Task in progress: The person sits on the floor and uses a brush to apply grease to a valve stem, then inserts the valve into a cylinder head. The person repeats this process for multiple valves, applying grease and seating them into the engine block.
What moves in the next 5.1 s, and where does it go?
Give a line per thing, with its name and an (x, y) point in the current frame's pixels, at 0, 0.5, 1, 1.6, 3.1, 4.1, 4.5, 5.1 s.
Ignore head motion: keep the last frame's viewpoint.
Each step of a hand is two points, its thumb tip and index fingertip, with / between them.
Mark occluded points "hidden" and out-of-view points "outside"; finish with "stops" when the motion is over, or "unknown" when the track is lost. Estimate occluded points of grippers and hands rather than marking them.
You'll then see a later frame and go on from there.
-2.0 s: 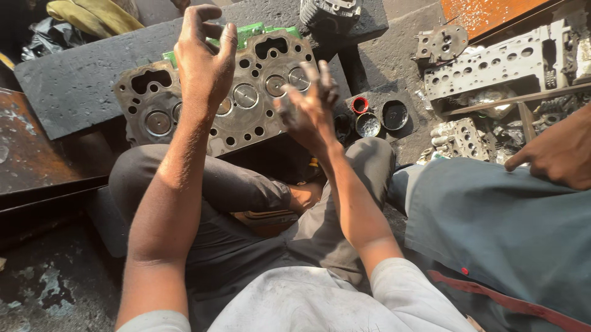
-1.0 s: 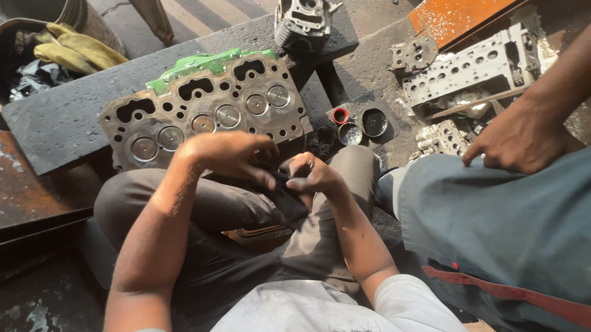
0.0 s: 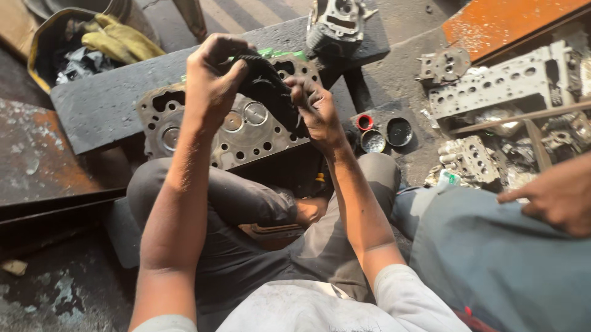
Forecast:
black cloth rag: (268, 89) (267, 66) (292, 80) (301, 108) (280, 111) (235, 85) (320, 89) (247, 66)
valve lapping stick with yellow suction cup: (321, 170) (321, 170) (321, 170) (321, 170) hidden (360, 164) (372, 130) (267, 114)
left hand: (245, 63)/(246, 46) (248, 53)/(236, 51) (284, 77)/(270, 62) (229, 45)/(223, 36) (269, 75)/(283, 88) (244, 53)/(234, 57) (315, 111)/(307, 90) (255, 72)/(240, 51)
right hand: (292, 89)/(282, 84) (293, 92)/(310, 99) (288, 105)/(292, 96) (313, 127)/(300, 115) (283, 128)/(286, 116) (328, 172)/(331, 168) (342, 110)/(345, 98) (296, 172)/(307, 107)

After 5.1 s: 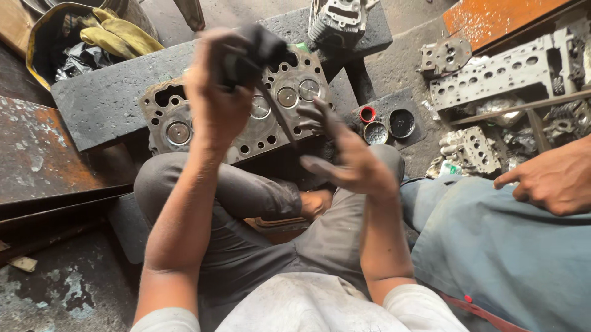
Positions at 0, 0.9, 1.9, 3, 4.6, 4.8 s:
black cloth rag: (251, 55) (300, 84) (311, 165) (303, 179) stops
valve lapping stick with yellow suction cup: (272, 103) (307, 117) (376, 77) (303, 84) (299, 76) (301, 79)
left hand: (259, 62)/(244, 39) (292, 97)/(286, 69) (309, 194)/(312, 189) (243, 32)/(228, 22) (257, 39)/(245, 30) (257, 36)/(246, 28)
right hand: (302, 163)/(312, 96) (309, 136)/(289, 130) (344, 80)/(339, 76) (290, 94)/(294, 87) (317, 81)/(303, 65) (321, 80)/(315, 66)

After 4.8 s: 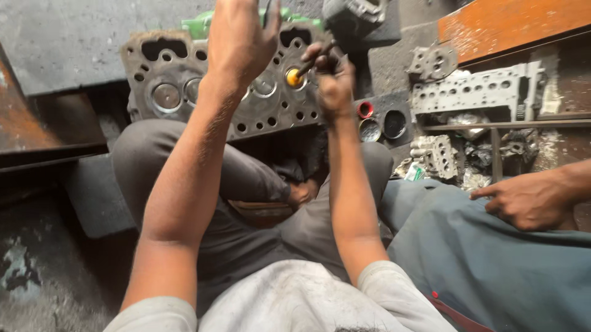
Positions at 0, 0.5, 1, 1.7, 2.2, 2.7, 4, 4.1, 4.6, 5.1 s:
valve lapping stick with yellow suction cup: (312, 61) (312, 62) (303, 52) (303, 59) (301, 64) (300, 59) (304, 64) (306, 64) (310, 61) (316, 59)
left hand: (279, 1)/outside (285, 4)/outside outside (305, 42)/(304, 39) (309, 47)/(309, 46) (312, 45)/(314, 43) (304, 48)/(312, 47) (323, 59)/(301, 48) (322, 58)/(319, 45) (337, 54)/(325, 42)
right hand: (331, 66)/(329, 50) (341, 24)/(324, 55) (313, 34)/(312, 28) (380, 122)/(379, 105) (366, 133)/(357, 110) (367, 137)/(357, 110) (363, 118)/(361, 93) (351, 109)/(352, 88) (313, 105)/(304, 91) (303, 102)/(297, 96)

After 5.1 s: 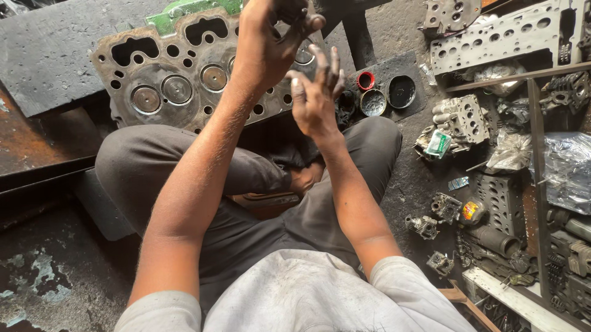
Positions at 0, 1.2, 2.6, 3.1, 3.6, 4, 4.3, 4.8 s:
valve lapping stick with yellow suction cup: (294, 32) (286, 32) (275, 37) (289, 25) (285, 50) (287, 43) (274, 35) (268, 39)
left hand: (316, 23)/(300, 11) (300, 25)/(300, 19) (337, 71)/(310, 22) (313, 36)/outside (282, 20)/outside (279, 50)/(276, 5) outside (279, 9)/outside
right hand: (295, 81)/(290, 76) (289, 140)/(298, 141) outside/(306, 2) outside outside outside (289, 4)/outside outside

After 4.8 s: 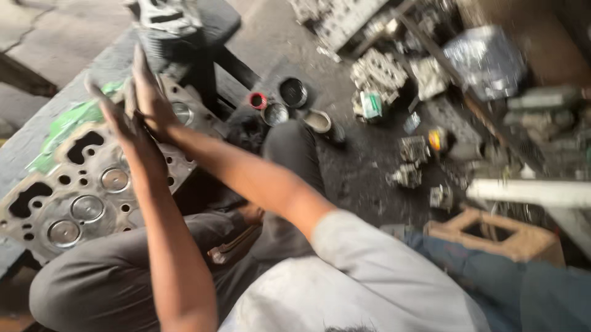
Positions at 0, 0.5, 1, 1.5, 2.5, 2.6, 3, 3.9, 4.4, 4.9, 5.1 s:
valve lapping stick with yellow suction cup: (139, 124) (136, 116) (148, 118) (147, 117) (150, 125) (150, 124) (156, 122) (145, 115) (148, 119) stops
left hand: (134, 96)/(97, 85) (119, 98)/(117, 86) (152, 100)/(138, 102) (147, 99)/(125, 103) (149, 109)/(140, 104) (150, 108)/(147, 98) (163, 110)/(148, 109) (141, 99)/(129, 105) (141, 100)/(132, 106) (147, 104)/(132, 107) (148, 104)/(132, 107)
right hand: (131, 53)/(136, 22) (240, 102)/(240, 90) (278, 128)/(297, 110) (276, 126)/(297, 113) (287, 121)/(300, 116) (287, 122)/(300, 116) (287, 123)/(300, 117) (298, 120)/(307, 121) (291, 120)/(303, 115) stops

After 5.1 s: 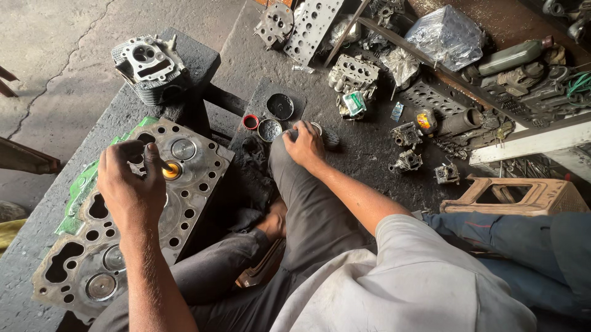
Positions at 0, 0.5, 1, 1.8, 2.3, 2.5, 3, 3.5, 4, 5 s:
valve lapping stick with yellow suction cup: (158, 161) (157, 161) (163, 163) (156, 156) (139, 157) (153, 159) (159, 144) (163, 156) stops
round metal engine valve: (171, 171) (171, 171) (171, 171) (171, 171) (171, 171) (171, 171) (158, 174) (164, 177) stops
left hand: (154, 146)/(141, 152) (156, 148)/(152, 139) (165, 148)/(154, 148) (171, 146)/(160, 146) (153, 134)/(122, 135) (67, 145)/(66, 150) (12, 159)/(37, 158) (17, 158)/(41, 158) (21, 158)/(38, 160) (157, 146)/(154, 134)
right hand: (286, 134)/(295, 130) (287, 133)/(296, 128) (290, 131)/(298, 127) (290, 130)/(298, 126) (203, 145)/(197, 128) (147, 154)/(131, 144) (153, 131)/(148, 129) (155, 149)/(150, 142) (165, 146)/(155, 146) (235, 115)/(189, 150)

